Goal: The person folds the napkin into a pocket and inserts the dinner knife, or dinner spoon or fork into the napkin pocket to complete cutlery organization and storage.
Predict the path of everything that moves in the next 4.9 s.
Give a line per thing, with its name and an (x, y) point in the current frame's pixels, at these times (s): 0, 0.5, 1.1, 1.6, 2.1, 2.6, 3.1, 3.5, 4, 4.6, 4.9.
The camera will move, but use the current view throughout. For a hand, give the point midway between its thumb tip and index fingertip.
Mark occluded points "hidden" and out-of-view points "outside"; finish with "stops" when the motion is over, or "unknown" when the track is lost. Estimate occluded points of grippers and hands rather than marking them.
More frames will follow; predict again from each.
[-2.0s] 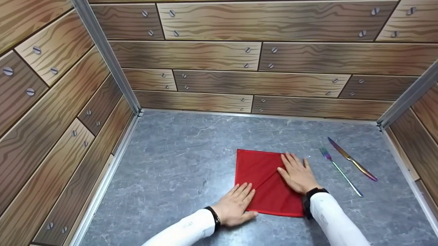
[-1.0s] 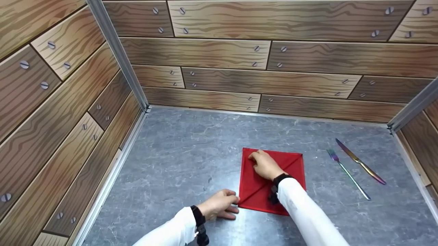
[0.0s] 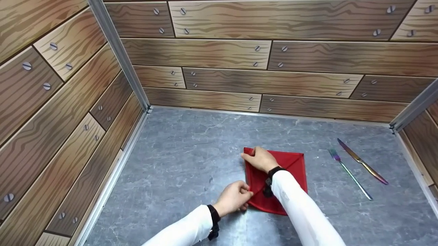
red cloth napkin: (266, 180) (287, 173) (269, 195) (242, 165) (219, 166) (238, 178) (253, 179) (258, 180) stops
left hand: (257, 194) (263, 197) (258, 201) (234, 186) (239, 190) (270, 211) (289, 214) (296, 216) (261, 175) (247, 165) unknown
right hand: (253, 159) (254, 159) (260, 154) (247, 132) (257, 147) (275, 161) (285, 160) (290, 159) (287, 160) (279, 169) (280, 170)

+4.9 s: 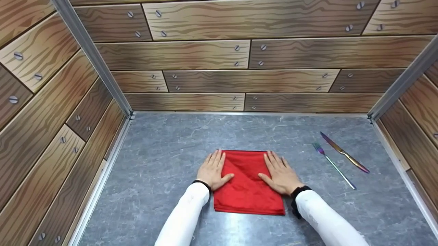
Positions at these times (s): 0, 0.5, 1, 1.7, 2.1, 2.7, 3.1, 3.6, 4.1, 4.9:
right hand: (267, 167) (267, 167) (267, 167) (262, 193) (264, 194) (266, 200) (270, 212) (273, 212) (281, 193) (277, 160)

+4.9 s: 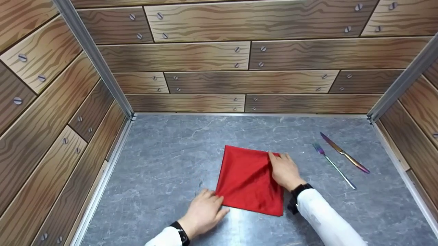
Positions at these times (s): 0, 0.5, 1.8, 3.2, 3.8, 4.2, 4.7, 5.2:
red cloth napkin: (251, 180) (252, 178) (252, 178) (250, 177) (250, 172) (250, 170) (250, 167) (251, 166)
left hand: (232, 203) (234, 211) (232, 162) (227, 202) (228, 189) (227, 183) (228, 173) (227, 177)
right hand: (277, 161) (274, 158) (276, 157) (276, 206) (276, 203) (280, 196) (281, 180) (282, 179)

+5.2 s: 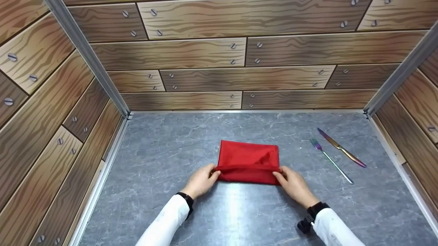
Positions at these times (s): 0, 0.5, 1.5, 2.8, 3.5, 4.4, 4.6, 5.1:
left hand: (226, 175) (225, 169) (225, 167) (225, 165) (243, 167) stops
right hand: (280, 175) (280, 172) (280, 171) (279, 170) (279, 170) (268, 166) (249, 176) (247, 179)

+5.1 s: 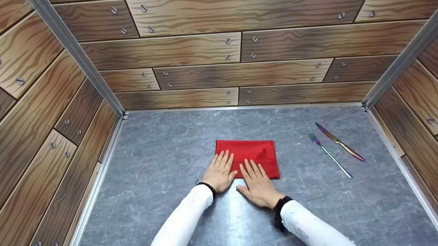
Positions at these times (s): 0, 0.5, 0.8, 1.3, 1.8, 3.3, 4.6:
right hand: (245, 177) (262, 173) (262, 174) (263, 176) (272, 177) (279, 159) (278, 166)

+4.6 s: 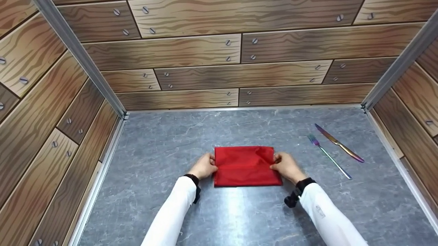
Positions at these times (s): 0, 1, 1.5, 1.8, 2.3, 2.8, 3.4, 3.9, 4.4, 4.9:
left hand: (222, 167) (222, 169) (220, 167) (233, 166) (240, 175) (240, 180) stops
right hand: (277, 167) (279, 166) (282, 169) (276, 168) (269, 174) (268, 175) (259, 183) (260, 183) (252, 179) unknown

